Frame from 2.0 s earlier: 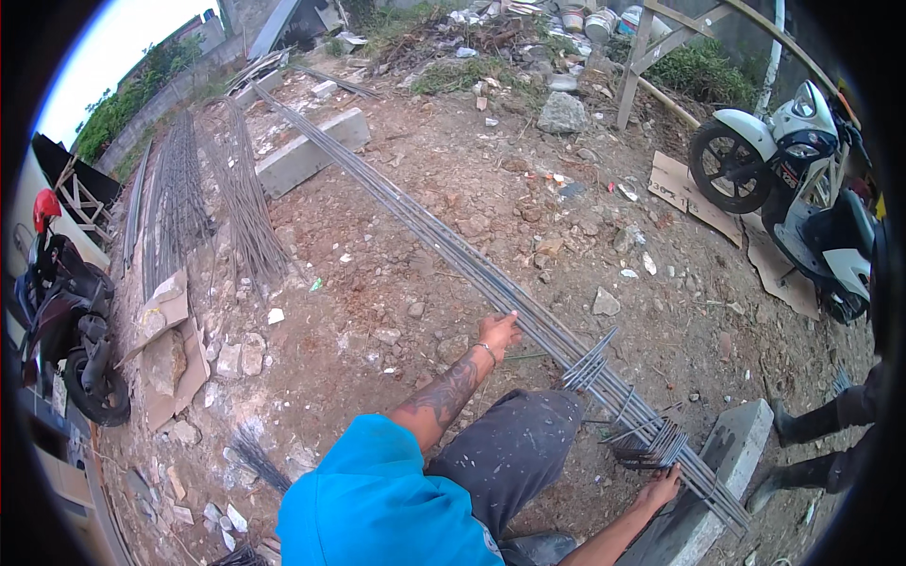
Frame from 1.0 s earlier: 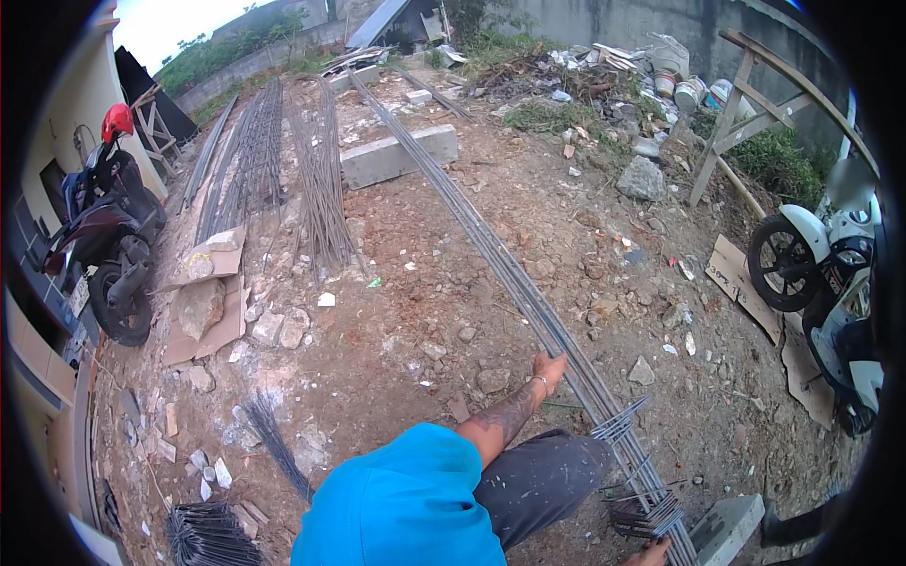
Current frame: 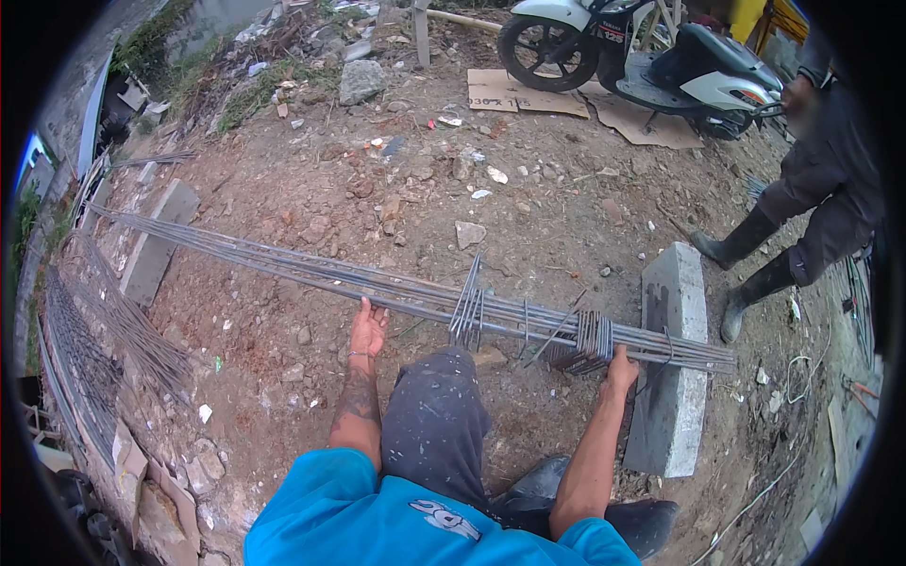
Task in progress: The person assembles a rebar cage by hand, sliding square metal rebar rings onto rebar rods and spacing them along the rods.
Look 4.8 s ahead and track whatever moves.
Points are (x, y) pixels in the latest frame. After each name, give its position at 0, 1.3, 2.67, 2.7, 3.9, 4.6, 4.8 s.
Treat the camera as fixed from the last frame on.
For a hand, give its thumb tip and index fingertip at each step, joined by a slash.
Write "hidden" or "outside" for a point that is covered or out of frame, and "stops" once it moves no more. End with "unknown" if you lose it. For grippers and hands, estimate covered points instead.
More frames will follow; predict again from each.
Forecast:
bundle of long rebar rods: (396, 293) (421, 277) (514, 274) (517, 274) (425, 262) (406, 259) (402, 260)
left hand: (363, 298)/(371, 298) (358, 268)/(369, 280) (563, 295)/(567, 294) (573, 302)/(577, 299) (364, 255)/(372, 256) stops
right hand: (620, 343)/(623, 341) (606, 318)/(601, 330) (597, 301)/(604, 305) (598, 301)/(605, 305) (598, 300)/(607, 317) (650, 314)/(664, 325) (654, 333)/(677, 335)

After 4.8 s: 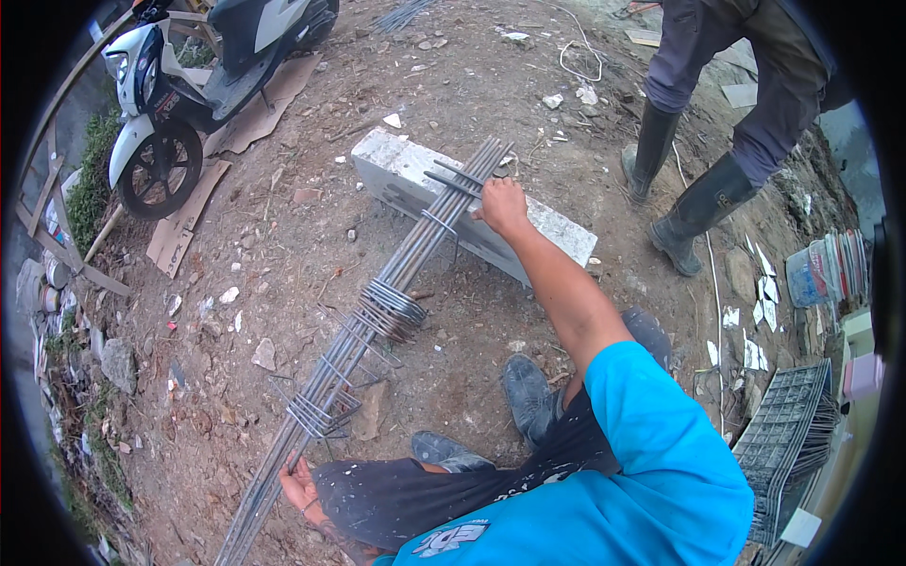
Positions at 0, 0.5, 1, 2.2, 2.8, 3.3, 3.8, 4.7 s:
metal pincers: (474, 184) (540, 222) (558, 258) stops
left hand: (282, 465)/(289, 456) (283, 464)/(291, 453) (282, 464)/(291, 458) (291, 450)/(295, 448) (284, 455)/(293, 448) (298, 464)/(302, 454) (298, 452)/(307, 449) (298, 459)/(307, 452)
right hand: (475, 214)/(491, 189) (557, 244)/(563, 217) (584, 254)/(567, 232) (426, 241)/(440, 247) (418, 248)/(430, 248) (428, 238)/(438, 243) (429, 241)/(441, 241) (440, 248)/(441, 243)

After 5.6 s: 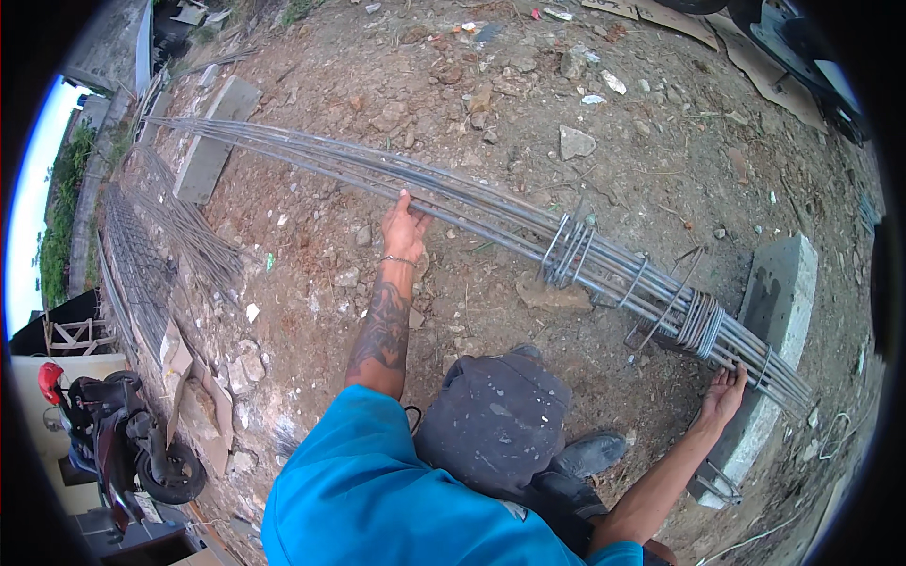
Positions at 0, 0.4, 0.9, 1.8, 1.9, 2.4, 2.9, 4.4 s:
bundle of long rebar rods: (474, 209) (498, 218) (525, 230) (543, 236) (541, 235) stops
left hand: (404, 191)/(413, 194) (456, 196)/(461, 199) (464, 201)/(466, 200) (475, 226)/(494, 217) (474, 223)/(491, 213) (453, 213)/(491, 199) (455, 209)/(491, 197) (483, 205)/(505, 200)
right hand: (743, 368)/(740, 362) (741, 367)/(738, 363) (738, 354)/(739, 352) (735, 345)/(733, 345) stops

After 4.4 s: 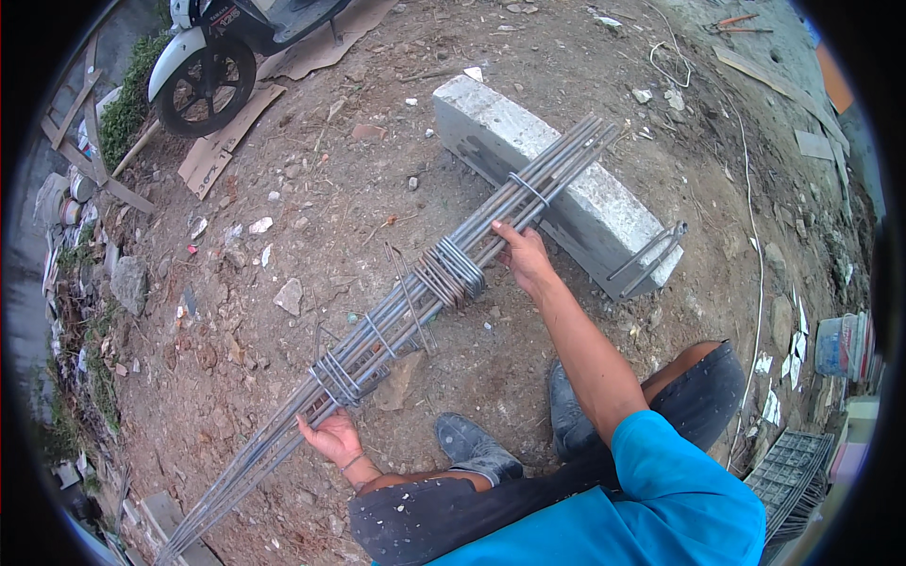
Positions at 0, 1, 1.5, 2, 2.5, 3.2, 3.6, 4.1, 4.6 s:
left hand: (293, 417)/(299, 394) (309, 413)/(316, 398) (309, 411)/(319, 398) (312, 410)/(322, 404) (312, 411)/(320, 408) (304, 409)/(309, 400) stops
right hand: (497, 222)/(496, 222) (499, 224)/(500, 223) (498, 223)/(499, 221) (500, 223)/(501, 225) (499, 223)/(503, 223) (498, 223)/(500, 222) (507, 220)/(506, 223) (528, 216)/(535, 214) (503, 218)/(498, 208)

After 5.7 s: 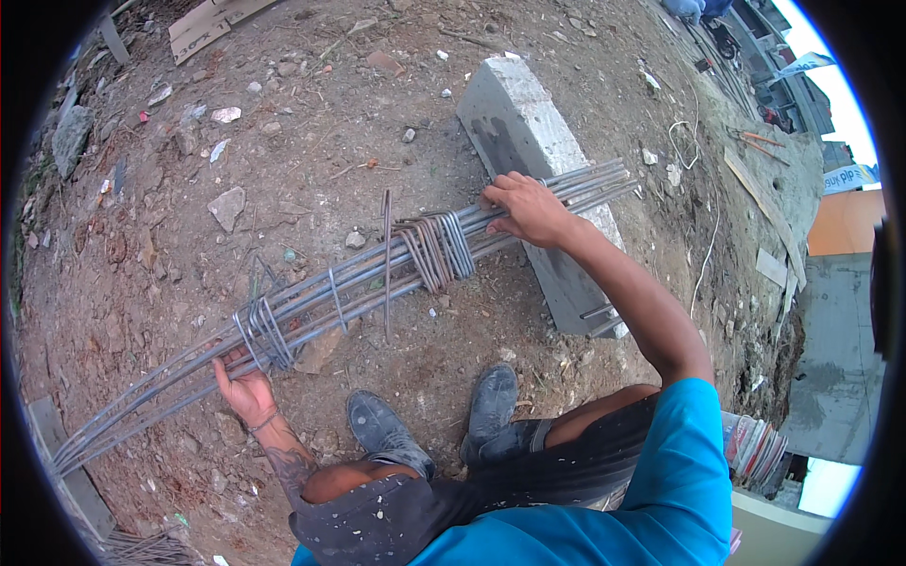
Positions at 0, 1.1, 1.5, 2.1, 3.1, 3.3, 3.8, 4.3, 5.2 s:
bundle of long rebar rods: (248, 337) (247, 344) (245, 344) (242, 331) (231, 338) (226, 335) (227, 331) (233, 346) (246, 344)
square rebar ring: hidden hidden hidden (542, 202) (539, 211) (520, 208) (531, 200) (524, 231) (529, 202)
left hand: (212, 361)/(212, 340) (206, 375)/(207, 353) (211, 362)/(210, 346) (206, 352)/(215, 348) (211, 359)/(217, 348) (210, 359)/(218, 347) (209, 358)/(216, 341) (217, 364)/(217, 364) (510, 194)/(482, 197)
right hand: (493, 227)/(492, 203) (503, 230)/(503, 214) (513, 193)/(527, 187) (530, 242)/(543, 234) (518, 230)/(536, 237) (516, 233)/(534, 238) (550, 212)/(557, 222) (529, 168)/(542, 165) (548, 241)/(550, 237)

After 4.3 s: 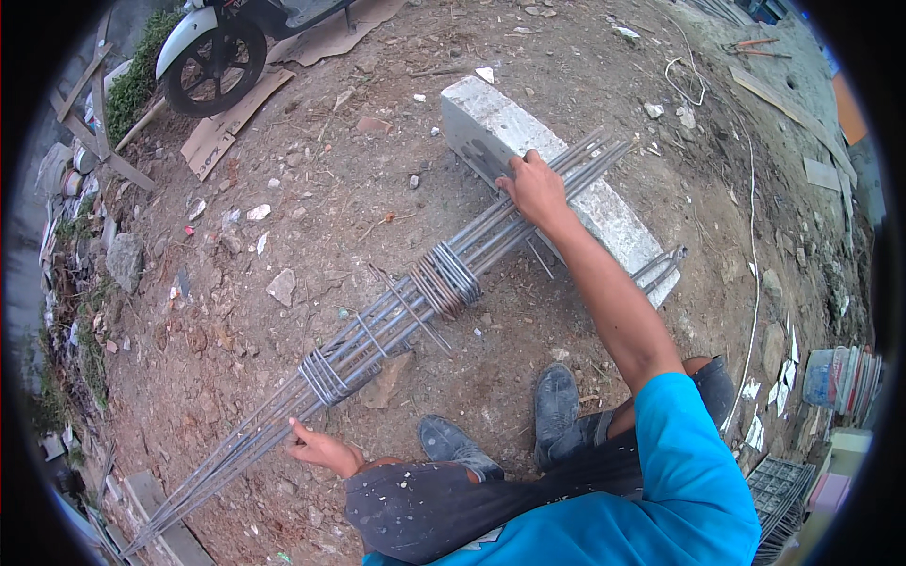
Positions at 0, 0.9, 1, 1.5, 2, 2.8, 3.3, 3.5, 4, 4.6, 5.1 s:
bundle of long rebar rods: (304, 392) (319, 382) (317, 381) (317, 379) (313, 383) (311, 374) (314, 373) (312, 371) (312, 373) (284, 405) (284, 405)
square rebar ring: (529, 233) (521, 205) (523, 205) (527, 208) (527, 205) (517, 196) (529, 211) (529, 211) (529, 209) (511, 193) (511, 193)
left hand: (288, 405)/(290, 407) (502, 204)/(483, 215) (502, 203)/(484, 215) (494, 201)/(483, 198) (505, 260)/(503, 246) (492, 215)/(481, 204) (490, 235)/(494, 225) (486, 227)/(490, 219) (489, 209)/(484, 196) (461, 198)/(453, 195) (447, 338)/(432, 333)
right hand: (509, 175)/(521, 167) (550, 235)/(553, 230) (552, 236)/(556, 231) (559, 238)/(562, 233) (553, 230)/(558, 224) (552, 221)/(563, 214) (509, 220)/(507, 226) (509, 210)/(508, 214) (538, 238)/(555, 238) (525, 262)/(553, 239) (444, 319)/(443, 305)

